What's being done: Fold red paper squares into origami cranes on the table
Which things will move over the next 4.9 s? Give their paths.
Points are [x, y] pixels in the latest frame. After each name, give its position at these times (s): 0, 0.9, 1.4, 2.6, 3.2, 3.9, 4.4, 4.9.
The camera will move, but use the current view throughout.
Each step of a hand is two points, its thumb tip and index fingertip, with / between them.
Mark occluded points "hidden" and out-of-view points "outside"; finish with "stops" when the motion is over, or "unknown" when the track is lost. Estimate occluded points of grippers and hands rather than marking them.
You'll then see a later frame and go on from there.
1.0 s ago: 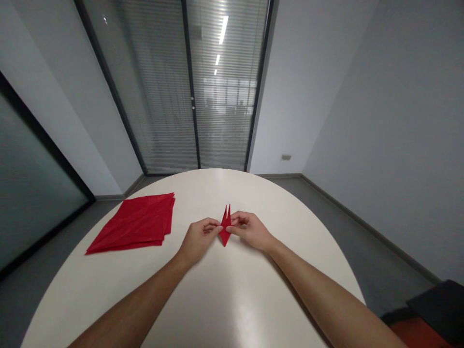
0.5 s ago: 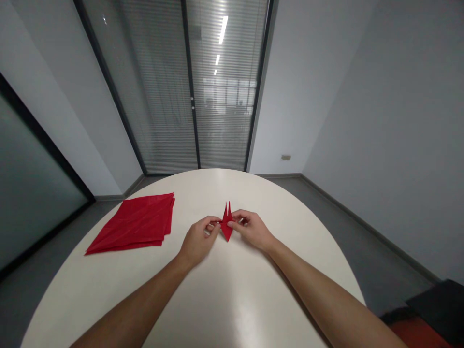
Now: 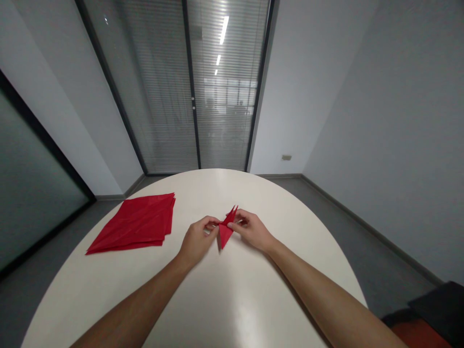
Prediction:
right hand: [227, 224]/[226, 221] [234, 214]/[232, 215] [235, 212]/[234, 214] [233, 215]/[231, 214] [232, 218]/[230, 218] [232, 216]/[232, 210] [228, 232]/[227, 209] [226, 229]/[226, 211]

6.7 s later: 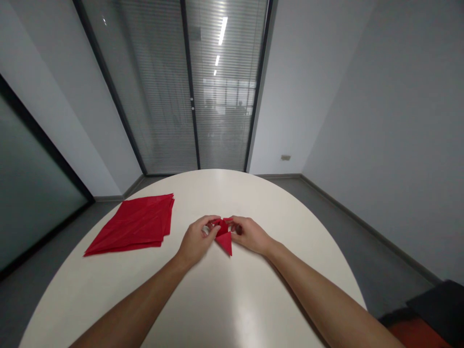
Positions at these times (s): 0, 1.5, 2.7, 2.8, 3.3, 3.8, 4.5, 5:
right hand: [227, 235]/[224, 229] [228, 223]/[226, 224] [227, 226]/[228, 229] [227, 226]/[228, 228] [226, 231]/[227, 225] [234, 230]/[228, 212] [226, 232]/[224, 216] [228, 224]/[228, 212]

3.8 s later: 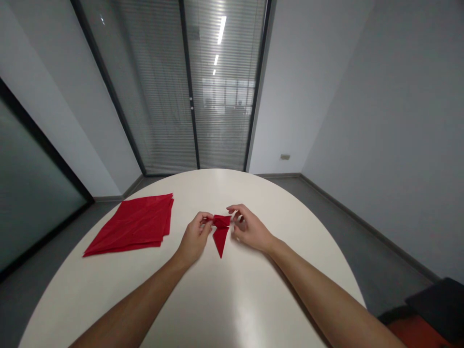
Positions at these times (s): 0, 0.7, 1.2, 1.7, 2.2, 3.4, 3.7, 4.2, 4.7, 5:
red origami crane: [221, 231] [224, 231] [225, 225] [222, 224] [223, 225] [262, 197] [263, 196] [260, 195] [257, 194] [255, 191]
left hand: [212, 221]/[214, 219] [219, 227]/[219, 221] [222, 228]/[220, 216] [217, 224]/[218, 223] [218, 226]/[218, 227] [217, 228]/[218, 221] stops
right hand: [234, 230]/[227, 211] [226, 231]/[223, 215] [227, 224]/[228, 211] [226, 225]/[226, 219] [226, 225]/[227, 228] [267, 201]/[270, 201] [265, 205]/[270, 199] [259, 208]/[258, 203] [252, 209]/[252, 206] [247, 204]/[248, 202]

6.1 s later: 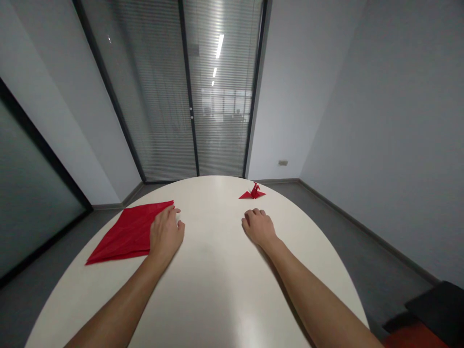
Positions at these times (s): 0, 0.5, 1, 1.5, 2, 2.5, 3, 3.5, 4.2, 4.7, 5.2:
red paper square: [134, 231] [136, 230] [202, 216] [232, 239] [228, 247] [232, 250] [229, 250] [224, 241] [218, 241] [220, 239] [221, 231]
left hand: [177, 221]/[179, 211] [165, 224]/[163, 220] [207, 238]/[217, 222] [242, 269]/[250, 257] [226, 246]/[226, 230] [232, 257]/[231, 236] [219, 243]/[211, 226] [220, 245]/[219, 229] [211, 236]/[211, 219] [214, 240]/[214, 225] [223, 256]/[224, 234]
right hand: [245, 218]/[247, 217] [247, 220]/[247, 217] [247, 221]/[247, 218] [242, 219]/[236, 214] [231, 239]/[226, 225] [230, 237]/[226, 225] [229, 236]/[233, 221] [223, 244]/[221, 226] [219, 247]/[221, 224] [223, 240]/[224, 221] [227, 245]/[225, 225]

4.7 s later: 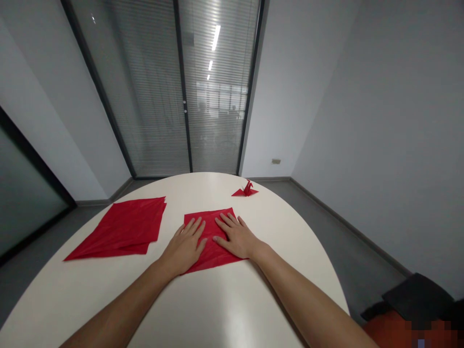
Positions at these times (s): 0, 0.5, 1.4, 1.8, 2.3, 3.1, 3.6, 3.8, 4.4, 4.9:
red paper square: [210, 238] [212, 229] [211, 227] [211, 218] [211, 221] [216, 226] [211, 224] [210, 223] stops
left hand: [204, 239]/[204, 223] [213, 255]/[215, 232] [196, 255]/[205, 234] [195, 228]/[196, 230] [194, 221]/[191, 213] [205, 238]/[211, 226] [205, 237]/[202, 220] [204, 235]/[198, 220] [201, 229]/[203, 214] [208, 234]/[212, 228]
right hand: [213, 238]/[215, 219] [218, 244]/[216, 223] [237, 234]/[225, 232] [235, 218]/[238, 229] [234, 217]/[233, 211] [208, 237]/[208, 220] [210, 233]/[219, 213] [209, 234]/[218, 213] [215, 240]/[215, 219] [220, 244]/[215, 223]

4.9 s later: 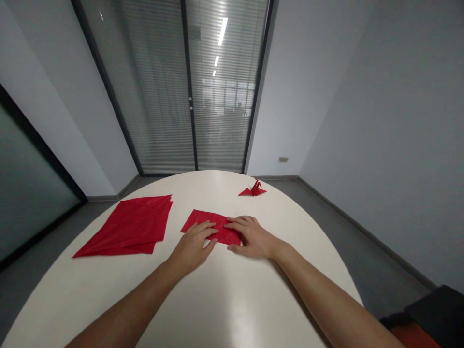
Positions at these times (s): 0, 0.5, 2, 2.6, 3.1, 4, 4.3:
left hand: [215, 238]/[219, 231] [215, 240]/[218, 233] [210, 239]/[211, 242] [208, 233]/[211, 235] [211, 236]/[219, 228] [214, 246]/[228, 231] [213, 248]/[228, 235]
right hand: [228, 250]/[223, 226] [233, 248]/[227, 236] [231, 236]/[228, 232] [232, 223]/[229, 214] [224, 238]/[216, 222] [224, 240]/[223, 219] [226, 242]/[224, 217]

